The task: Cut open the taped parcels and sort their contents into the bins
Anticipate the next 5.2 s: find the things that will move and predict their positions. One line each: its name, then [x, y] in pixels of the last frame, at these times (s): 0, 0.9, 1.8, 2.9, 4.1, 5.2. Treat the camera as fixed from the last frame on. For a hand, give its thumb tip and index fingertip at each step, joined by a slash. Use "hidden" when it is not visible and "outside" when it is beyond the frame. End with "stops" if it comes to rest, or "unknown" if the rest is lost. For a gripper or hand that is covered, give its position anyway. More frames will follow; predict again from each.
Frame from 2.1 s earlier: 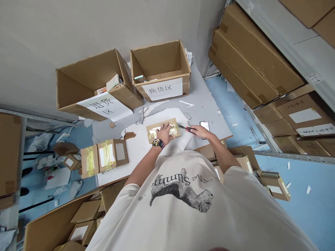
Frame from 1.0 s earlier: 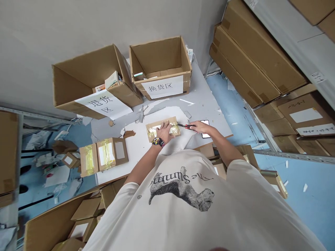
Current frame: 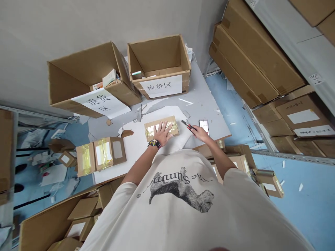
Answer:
red and black utility knife: [189, 127] [180, 122] [185, 124] [146, 133] [147, 143] [138, 147]
left hand: [171, 135]/[172, 125] [166, 126]/[166, 118] [166, 126]/[166, 119] [148, 130]/[149, 131] [147, 142]/[149, 142] [137, 146]/[140, 145]
right hand: [190, 129]/[188, 129] [178, 124]/[179, 119] [187, 127]/[183, 122] [165, 129]/[162, 125] [156, 142]/[155, 133] [157, 135]/[155, 131]

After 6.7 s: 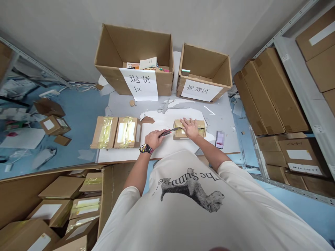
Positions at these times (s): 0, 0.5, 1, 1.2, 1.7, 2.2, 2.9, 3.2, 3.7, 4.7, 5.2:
small cardboard parcel with yellow tape: [189, 129] [187, 129] [186, 131] [186, 130] [187, 132] [186, 133] [186, 133] [185, 133] [187, 121] [184, 135] [188, 128]
red and black utility knife: [165, 132] [164, 130] [164, 129] [160, 129] [165, 131] [154, 123] [157, 134] [154, 138] stops
left hand: [164, 136]/[165, 130] [163, 134]/[162, 127] [161, 131]/[163, 125] [158, 132]/[161, 126] [161, 133]/[163, 128] [155, 127]/[154, 121] [156, 138]/[155, 136] [167, 130]/[167, 129] [173, 131]/[173, 122] [170, 141]/[170, 136] [170, 130]/[171, 128]
right hand: [181, 127]/[179, 119] [181, 125]/[179, 119] [180, 127]/[178, 121] [180, 128]/[178, 122] [181, 127]/[178, 122] [181, 128]/[178, 124] [185, 133]/[185, 125] [201, 128]/[200, 129] [200, 131]/[198, 127] [198, 142]/[196, 141] [200, 130]/[201, 127]

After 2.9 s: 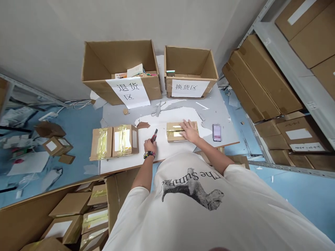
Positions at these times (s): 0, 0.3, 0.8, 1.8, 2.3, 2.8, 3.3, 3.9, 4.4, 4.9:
small cardboard parcel with yellow tape: [182, 131] [182, 131] [181, 120] [181, 134] [183, 127] stops
red and black utility knife: [154, 137] [151, 142] [151, 142] [151, 142] [151, 142] [154, 138] [190, 127] [186, 126] [179, 124] [185, 124]
left hand: [154, 141]/[153, 139] [163, 131]/[163, 130] [169, 132]/[168, 123] [168, 142]/[167, 137] [166, 131]/[167, 129] [157, 135]/[155, 138] [171, 121]/[174, 122] [176, 133]/[171, 121] stops
right hand: [181, 131]/[180, 124] [196, 124]/[196, 125] [195, 128]/[193, 123] [195, 139]/[194, 138] [195, 127]/[196, 123] [197, 126]/[197, 125] [186, 119]/[186, 118] [185, 130]/[183, 128] [182, 126]/[179, 126] [188, 125]/[186, 125]

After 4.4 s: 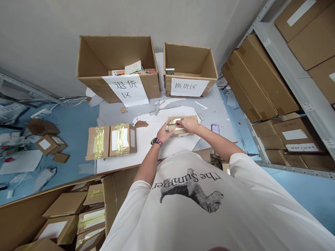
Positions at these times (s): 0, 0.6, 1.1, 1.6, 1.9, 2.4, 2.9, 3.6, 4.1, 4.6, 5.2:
small cardboard parcel with yellow tape: [183, 126] [183, 126] [183, 126] [182, 125] [176, 125] [174, 125] [174, 125] [174, 125] [173, 125] [173, 125] [175, 127]
red and black utility knife: [178, 123] [184, 124] [209, 120] [209, 121] [194, 123] [197, 123] [199, 127] [201, 125] [201, 126] [198, 124] [204, 121]
left hand: [174, 131]/[170, 120] [173, 131]/[170, 121] [172, 131]/[168, 121] [177, 131]/[177, 123] [184, 132]/[184, 126] [184, 134]/[183, 126] [183, 135]/[183, 125] [183, 133]/[182, 124] [184, 135]/[181, 126] [181, 134]/[180, 124] [183, 128]/[183, 128]
right hand: [181, 125]/[178, 125] [187, 124]/[185, 125] [211, 122]/[207, 123] [208, 122]/[206, 121] [189, 123]/[189, 121] [198, 125]/[193, 122] [201, 129]/[195, 127] [202, 128]/[197, 124] [201, 128]/[196, 125] [200, 128]/[193, 123] [200, 117]/[200, 116]

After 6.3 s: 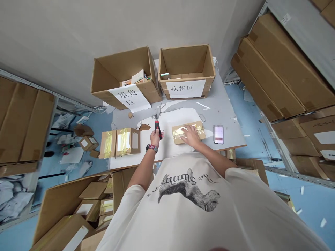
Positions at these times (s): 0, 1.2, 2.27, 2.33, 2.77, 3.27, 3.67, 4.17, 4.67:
red and black utility knife: [158, 128] [165, 143] [165, 143] [165, 142] [165, 147] [162, 142] [159, 139] [166, 143] [164, 141]
left hand: [159, 126]/[160, 131] [165, 145]/[164, 147] [164, 145]/[163, 148] [164, 145]/[164, 147] [163, 147]/[162, 150] unknown

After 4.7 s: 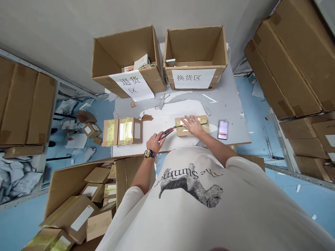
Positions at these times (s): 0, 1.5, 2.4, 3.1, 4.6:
small cardboard parcel with yellow tape: [192, 126] [190, 125] [184, 121] stops
red and black utility knife: [166, 133] [153, 130] stops
left hand: [165, 138]/[163, 133] [177, 132]/[179, 131] [177, 126]/[178, 115] [180, 122]/[177, 113] [169, 124]/[171, 123]
right hand: [183, 127]/[181, 120] [198, 127]/[197, 127] [190, 127]/[188, 124] [192, 129]/[187, 128] [195, 124]/[194, 118]

